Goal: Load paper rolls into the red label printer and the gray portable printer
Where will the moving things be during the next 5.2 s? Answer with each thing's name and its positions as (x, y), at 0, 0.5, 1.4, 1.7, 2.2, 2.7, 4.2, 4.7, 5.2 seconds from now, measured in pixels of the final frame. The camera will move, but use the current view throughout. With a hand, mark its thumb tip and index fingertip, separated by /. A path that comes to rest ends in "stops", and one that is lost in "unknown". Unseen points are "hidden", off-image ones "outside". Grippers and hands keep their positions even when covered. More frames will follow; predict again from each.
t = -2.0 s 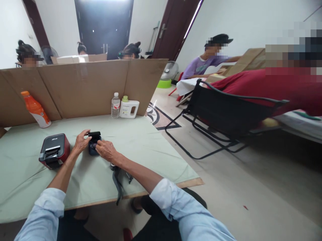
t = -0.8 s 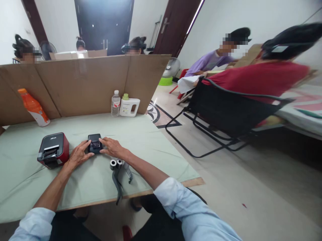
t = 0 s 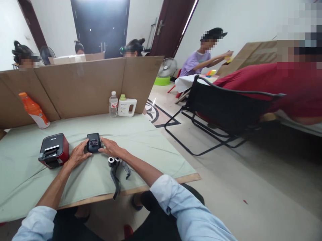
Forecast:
gray portable printer: (94, 143) (94, 145) (94, 146) (94, 146) (94, 146) (93, 145) (119, 141) stops
red and black label printer: (54, 150) (54, 150) (54, 150) (54, 150) (54, 150) (54, 150) (59, 152) (56, 155) (64, 147)
left hand: (91, 153)/(89, 139) (91, 155)/(89, 141) (88, 188)/(87, 173) (66, 190)/(66, 182) (55, 193)/(53, 185) (91, 156)/(89, 137) (60, 144)/(57, 136) (49, 165)/(47, 152) (62, 164)/(58, 146)
right hand: (99, 150)/(98, 139) (99, 151)/(99, 146) (145, 176)/(143, 163) (148, 180)/(146, 167) (152, 182)/(149, 170) (97, 147)/(98, 146) unknown

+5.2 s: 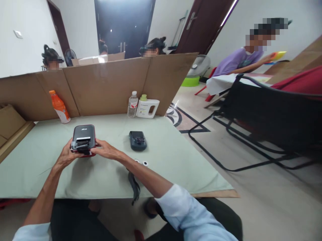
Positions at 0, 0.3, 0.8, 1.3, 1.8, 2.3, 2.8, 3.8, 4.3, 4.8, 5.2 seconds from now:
red and black label printer: (84, 141) (104, 140) (109, 141) (109, 141) (110, 141) (109, 140) (109, 141) (112, 138) stops
thick white paper roll with dark tail: hidden hidden hidden hidden hidden hidden (109, 140) (108, 136) (124, 138) (158, 159) (155, 162)
left hand: (83, 154)/(79, 138) (106, 150)/(100, 133) (103, 153)/(100, 139) (101, 151)/(102, 142) (101, 150)/(102, 143) (101, 149)/(102, 143) (101, 149)/(102, 141) (108, 136)/(107, 134) (126, 138)/(127, 139) (158, 161)/(165, 157) (141, 158)/(145, 148)
right hand: (87, 152)/(85, 144) (111, 146)/(106, 142) (117, 152)/(112, 139) (118, 151)/(113, 139) (118, 151)/(113, 138) (117, 150)/(113, 138) (117, 151)/(114, 136) (107, 122)/(106, 127) (153, 142)/(143, 135) (190, 158)/(180, 152) (154, 164)/(150, 157)

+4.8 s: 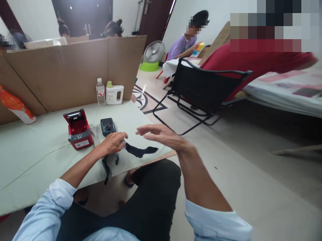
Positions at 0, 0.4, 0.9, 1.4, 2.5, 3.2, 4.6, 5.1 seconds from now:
dark paper roll with wide core: (100, 152) (100, 151) (100, 150) (87, 157) (79, 149) (78, 138) (79, 136) (78, 139)
thick white paper roll with dark tail: (123, 143) (121, 146) (116, 147) (105, 152) stops
left hand: (123, 144)/(128, 140) (108, 145)/(111, 136) (103, 152)/(106, 150) (88, 161)/(93, 152) (78, 153)/(78, 145) (73, 143)/(74, 137) (75, 134)/(79, 130) (70, 124)/(66, 115)
right hand: (141, 136)/(136, 133) (120, 148)/(117, 143) (114, 150)/(114, 151) (102, 155)/(103, 154) (94, 145)/(92, 141) (77, 136)/(81, 139) (80, 146)/(77, 142) (83, 147)/(79, 144)

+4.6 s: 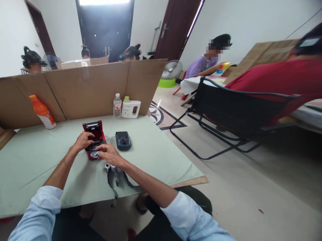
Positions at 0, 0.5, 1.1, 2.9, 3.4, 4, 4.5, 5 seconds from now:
gray portable printer: (123, 141) (123, 141) (123, 141) (123, 141) (123, 141) (123, 139) (99, 146) (98, 147)
red and black label printer: (95, 143) (95, 143) (96, 144) (57, 152) stops
left hand: (91, 141)/(95, 138) (88, 131)/(85, 122) (91, 154)/(89, 142) (56, 162)/(49, 147) (58, 160)/(47, 146) (121, 149)/(120, 142) (97, 156)/(95, 148) (95, 157)/(94, 149)
right hand: (97, 154)/(94, 150) (99, 156)/(96, 152) (106, 150)/(104, 140) (67, 160)/(67, 153) (81, 152)/(79, 144) (125, 139)/(127, 145) (103, 146)/(106, 151) (104, 155)/(103, 148)

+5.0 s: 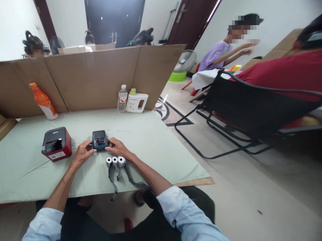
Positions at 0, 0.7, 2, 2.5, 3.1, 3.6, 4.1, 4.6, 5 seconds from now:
black paper roll: hidden hidden hidden hidden (100, 138) (100, 135) (100, 134) (103, 131) (134, 159)
left hand: (95, 150)/(95, 142) (93, 138)/(96, 137) (93, 139)/(94, 131) (93, 138)/(94, 131) (95, 132)/(94, 128) (95, 135)/(96, 132) (98, 135)/(99, 136) (102, 133)/(105, 131) (130, 157)/(137, 160)
right hand: (105, 148)/(104, 141) (105, 150)/(105, 141) (105, 149)/(105, 142) (105, 149)/(105, 143) (104, 148)/(105, 140) (104, 143)/(102, 136) (101, 141)/(100, 132) (111, 128)/(108, 130) (143, 166)/(140, 167)

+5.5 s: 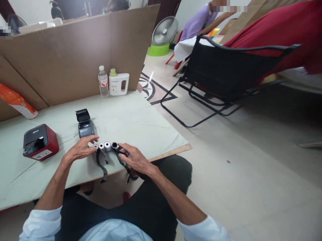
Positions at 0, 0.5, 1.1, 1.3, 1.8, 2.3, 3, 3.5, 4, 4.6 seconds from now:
white paper roll with dark tail: (96, 148) (88, 150) (87, 151) stops
thin white paper roll: (101, 147) (101, 147) (96, 146) (92, 140) (84, 126) (83, 126) (82, 126) (82, 125) (83, 128) (84, 129)
black paper roll: (115, 147) (111, 148) (110, 147) (106, 148) (107, 154) stops
left hand: (96, 148)/(101, 140) (86, 154)/(91, 152) (94, 149)/(99, 146) (88, 143)/(94, 140) (81, 130)/(84, 125) (80, 129)/(83, 124) (81, 129)/(84, 125) (81, 129)/(83, 125) (79, 132)/(84, 127) (82, 131)/(85, 130)
right hand: (120, 155)/(115, 146) (116, 155)/(110, 147) (112, 152)/(110, 143) (102, 152)/(100, 138) (90, 133)/(85, 130) (89, 129)/(87, 130) (88, 128)/(85, 129) (87, 128)/(85, 129) (88, 130)/(86, 131) (86, 131)/(86, 131)

